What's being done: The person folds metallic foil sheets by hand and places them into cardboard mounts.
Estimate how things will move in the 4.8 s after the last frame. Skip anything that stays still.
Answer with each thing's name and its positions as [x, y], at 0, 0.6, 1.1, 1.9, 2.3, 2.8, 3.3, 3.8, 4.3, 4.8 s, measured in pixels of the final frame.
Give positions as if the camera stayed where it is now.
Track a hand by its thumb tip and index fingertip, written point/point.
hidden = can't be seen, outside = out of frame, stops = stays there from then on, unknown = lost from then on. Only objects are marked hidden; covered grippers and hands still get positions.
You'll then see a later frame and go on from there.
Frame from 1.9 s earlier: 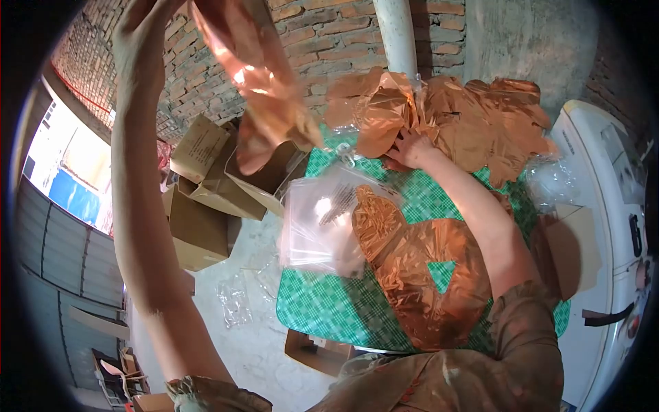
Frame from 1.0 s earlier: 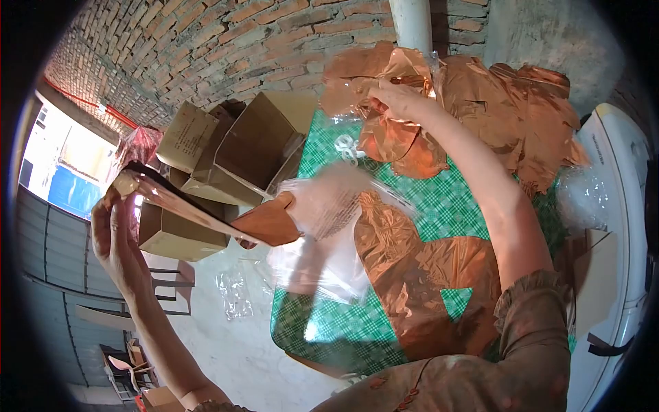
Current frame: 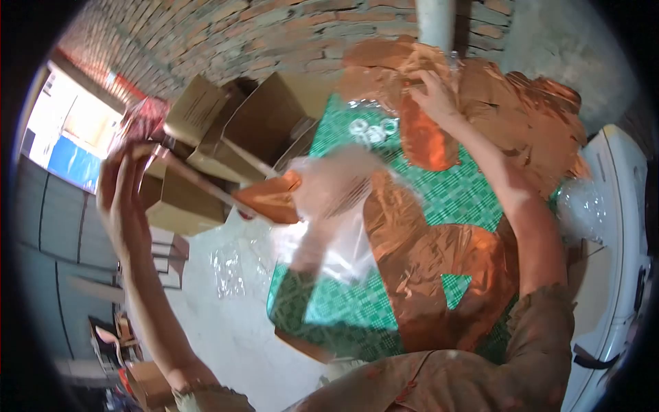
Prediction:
copper foil letter balloon: [221, 194] [312, 229] [441, 264] [463, 302] [460, 305] [459, 305] [461, 302] [464, 296] [459, 295] [465, 287]
right hand: [410, 89]/[411, 74] [371, 306]/[374, 242] [579, 219]/[572, 196] [450, 200]/[452, 193] [449, 209]/[450, 202] [448, 212]/[448, 202] [442, 202]/[444, 192] [444, 200]/[442, 190] [441, 200]/[436, 180] [489, 235]/[503, 209]

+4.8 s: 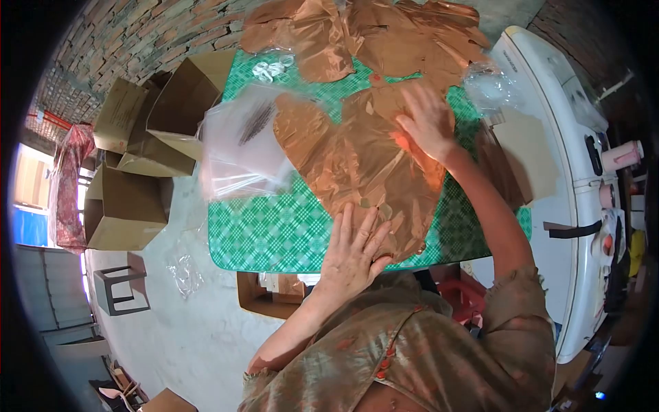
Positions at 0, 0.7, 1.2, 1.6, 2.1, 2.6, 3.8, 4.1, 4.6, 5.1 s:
copper foil letter balloon: [389, 165] [381, 171] [381, 173] [384, 172] [382, 165] [373, 176] [379, 174] [385, 173] stops
left hand: [389, 260]/[388, 224] [367, 278]/[368, 242] [373, 244]/[373, 209] [372, 243]/[371, 208] [373, 243]/[369, 210] [371, 244]/[373, 210] [350, 199]/[350, 173] [400, 96]/[406, 74] [467, 44]/[464, 43] [461, 15]/[460, 23]
right hand: [399, 119]/[403, 92] [395, 244]/[411, 201] [377, 264]/[394, 216] [372, 266]/[386, 217] [367, 229]/[367, 190] [396, 120]/[404, 95] [460, 26]/[457, 20] [462, 23]/[458, 19] [454, 31]/[446, 33] [437, 59]/[440, 52]

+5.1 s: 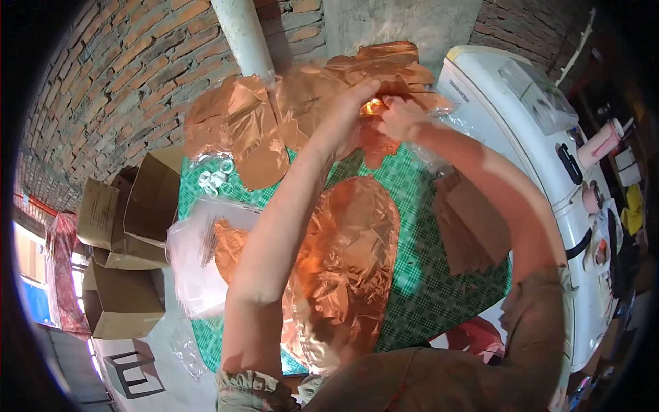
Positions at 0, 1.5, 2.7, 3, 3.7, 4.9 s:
copper foil letter balloon: [381, 124] [199, 238] [321, 362] [351, 327] [330, 321] [327, 317]
left hand: [380, 80]/[386, 83] [142, 211]/[151, 178] [238, 377]/[254, 374] [328, 383]/[340, 380] [323, 372]/[335, 385] [325, 377]/[312, 369]
right hand: [374, 127]/[379, 114] [200, 198]/[185, 166] [380, 229]/[380, 224] [347, 205]/[357, 201] [313, 201]/[320, 196] [307, 206]/[311, 197]

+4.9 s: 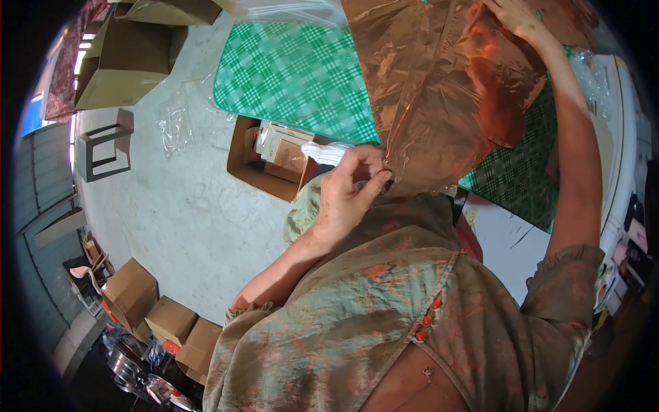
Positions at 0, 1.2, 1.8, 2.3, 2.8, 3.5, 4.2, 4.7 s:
copper foil letter balloon: [458, 98] [461, 97] [461, 99] [462, 99] [461, 99] [472, 95] stops
left hand: [385, 177]/[377, 156] [373, 156]/[388, 169] [381, 158]/[393, 174] [386, 163]/[392, 166] [383, 156]/[393, 168] [383, 158]/[393, 167] [394, 159]/[398, 176] [381, 149]/[401, 170]
right hand: outside/[488, 0] outside/[490, 2] outside/[488, 1] outside/[488, 1] outside [434, 169]/[433, 127] [424, 165]/[422, 123] [405, 193]/[400, 163]

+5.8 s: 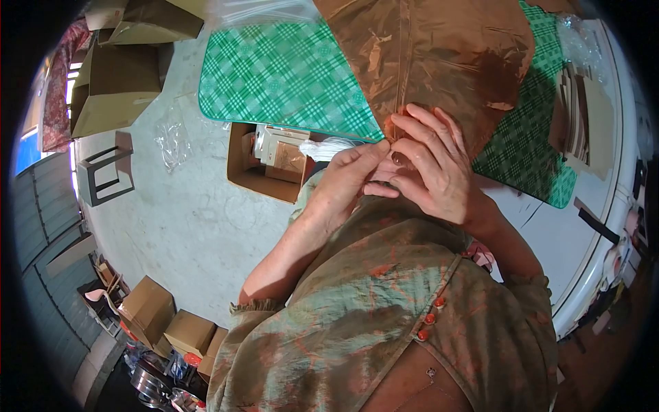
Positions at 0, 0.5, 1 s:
copper foil letter balloon: [457, 67] [466, 54] [468, 48]
left hand: [379, 143]/[395, 152] [389, 149]/[396, 158] [392, 151]/[396, 159]
right hand: [398, 177]/[399, 143] [424, 139]/[425, 101] [414, 138]/[413, 98]

